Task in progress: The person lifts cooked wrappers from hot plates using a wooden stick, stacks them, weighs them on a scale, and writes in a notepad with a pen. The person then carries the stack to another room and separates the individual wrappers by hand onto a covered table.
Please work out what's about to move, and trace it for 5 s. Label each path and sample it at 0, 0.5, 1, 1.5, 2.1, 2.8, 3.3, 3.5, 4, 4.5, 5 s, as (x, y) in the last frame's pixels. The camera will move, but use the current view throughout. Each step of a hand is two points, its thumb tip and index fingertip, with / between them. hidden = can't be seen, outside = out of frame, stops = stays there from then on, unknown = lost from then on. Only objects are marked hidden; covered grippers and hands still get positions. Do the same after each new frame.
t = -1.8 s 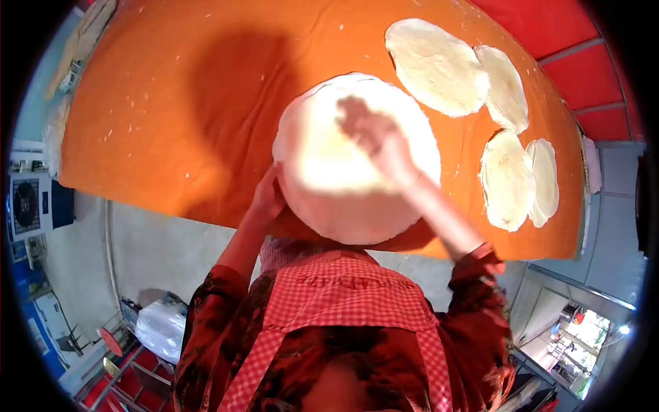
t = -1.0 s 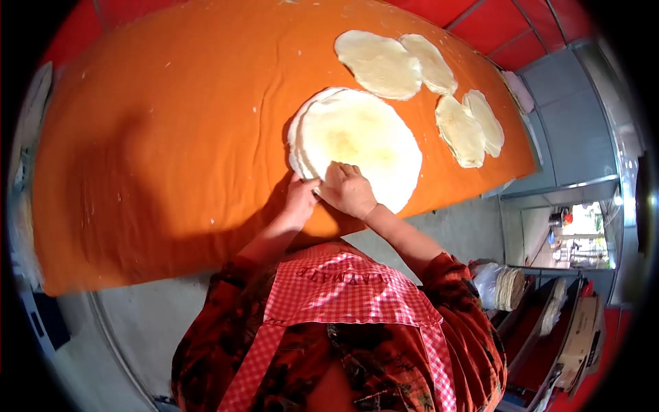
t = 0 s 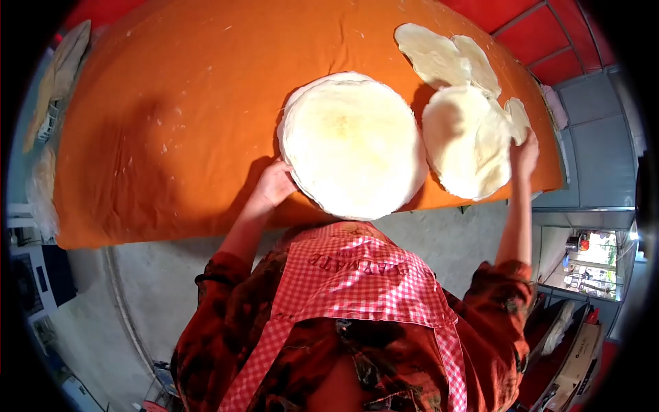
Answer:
stack of round wrappers: (352, 147) (348, 145) (340, 147) (350, 141) (323, 140) (227, 161) (232, 155) (204, 160) (188, 162) (174, 161) (188, 160)
thin round wrapper: (352, 147) (353, 145) (371, 138) (356, 40) (339, 43) stops
thin round wrapper: hidden hidden hidden (337, 156) (337, 156) (271, 159) (246, 154) (295, 131) (339, 160) stops
thin round wrapper: hidden hidden hidden hidden hidden hidden hidden (185, 161) (185, 161) (192, 157) (216, 143)
left hand: (290, 165)/(301, 151) (295, 171)/(298, 151) (300, 165)/(294, 147) (295, 162)/(290, 151) (270, 150)/(268, 136) (167, 167)/(184, 164) (176, 168)/(179, 149) (157, 163)/(161, 154) (131, 170)/(154, 164) (151, 199)/(158, 176) (160, 198)/(164, 176)
right hand: (509, 140)/(519, 128) (313, 182)/(317, 169) (388, 134)/(375, 126) outside (365, 180)/(370, 168) (200, 192)/(200, 172) (193, 153)/(190, 143) (330, 88)/(329, 86) (170, 201)/(175, 171) (156, 201)/(157, 184) (189, 158)/(190, 152)

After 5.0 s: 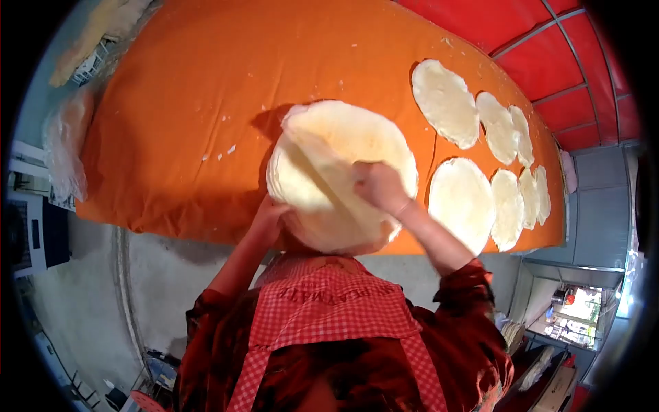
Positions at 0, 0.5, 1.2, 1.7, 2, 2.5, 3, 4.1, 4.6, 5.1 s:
stack of round wrappers: (338, 179) (341, 178) (260, 164) (253, 165) (250, 165) (258, 165) (207, 169) (212, 165) stops
thin round wrapper: (352, 167) (366, 59) (357, 57) stops
thin round wrapper: hidden hidden hidden hidden (231, 166) (245, 166) (376, 167) (372, 186) (377, 191) (382, 191)
thin round wrapper: hidden hidden hidden hidden hidden (272, 160) (390, 165) (387, 180) (381, 183) (376, 178)
left hand: (292, 209)/(294, 185) (289, 206)/(287, 185) (191, 160)/(196, 148) (181, 191)/(189, 167) (183, 183)/(191, 168) (189, 180)/(194, 165) (140, 177)/(152, 173) (133, 184)/(125, 175) (317, 209)/(323, 194) (349, 196)/(351, 185)
right hand: (360, 184)/(359, 177) outside (199, 199)/(213, 164) (200, 195)/(201, 172) (187, 195)/(196, 174) (191, 187)/(203, 182) (447, 184)/(442, 184) (351, 199)/(352, 197) (375, 197)/(371, 200) (349, 172)/(356, 168)

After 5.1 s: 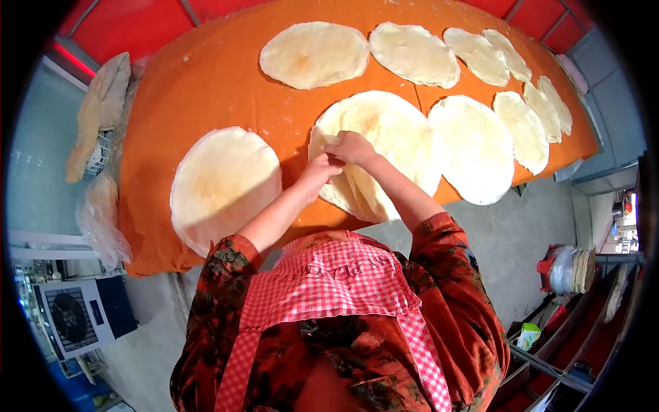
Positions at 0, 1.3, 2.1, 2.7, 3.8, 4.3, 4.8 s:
stack of round wrappers: (226, 190) (231, 193) (230, 194) (201, 198) (158, 212) stops
thin round wrapper: (375, 154) (361, 157) stops
thin round wrapper: (379, 150) (236, 75) (227, 84) stops
left hand: (340, 169)/(341, 159) (183, 238)/(179, 236) (176, 224)/(176, 222) (150, 220)/(152, 214) (124, 241)/(128, 233) (125, 245)/(128, 235) (133, 247)/(131, 234)
right hand: (333, 149)/(341, 144) (171, 115)/(177, 95) (278, 182)/(287, 178) (238, 191)/(240, 188) (131, 246)/(136, 234) stops

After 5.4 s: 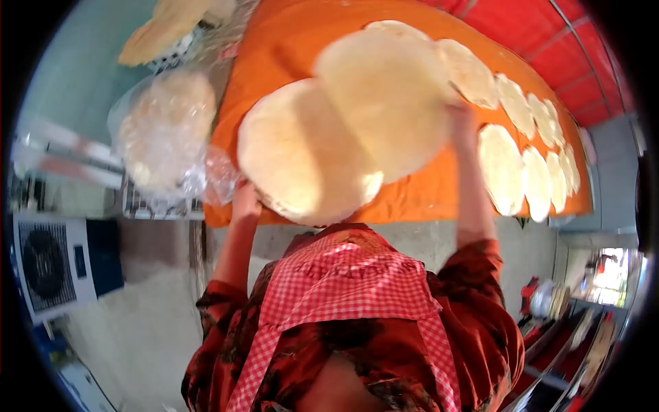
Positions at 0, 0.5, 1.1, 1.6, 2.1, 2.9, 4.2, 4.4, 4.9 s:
stack of round wrappers: (307, 152) (302, 149) (294, 148) (295, 146) (289, 162) (299, 153) (322, 120) (309, 120) (309, 120)
thin round wrapper: (385, 103) (453, 137) stops
thin round wrapper: hidden (307, 147) (306, 144) (310, 144) (318, 133) outside (359, 39) stops
left hand: (257, 178)/(257, 167) (266, 170)/(272, 161) (276, 175)/(278, 160) (278, 168)/(280, 154) (266, 180)/(267, 177) (263, 186)/(265, 185) (330, 162)/(330, 153) (339, 195)/(338, 183) (444, 213)/(444, 211)
right hand: (445, 105)/(437, 107) (313, 186)/(317, 156) (292, 177)/(294, 156) (301, 162)/(298, 154) (343, 122)/(335, 115) outside (423, 296)/(421, 296) (423, 322)/(421, 324) (492, 259)/(490, 259)

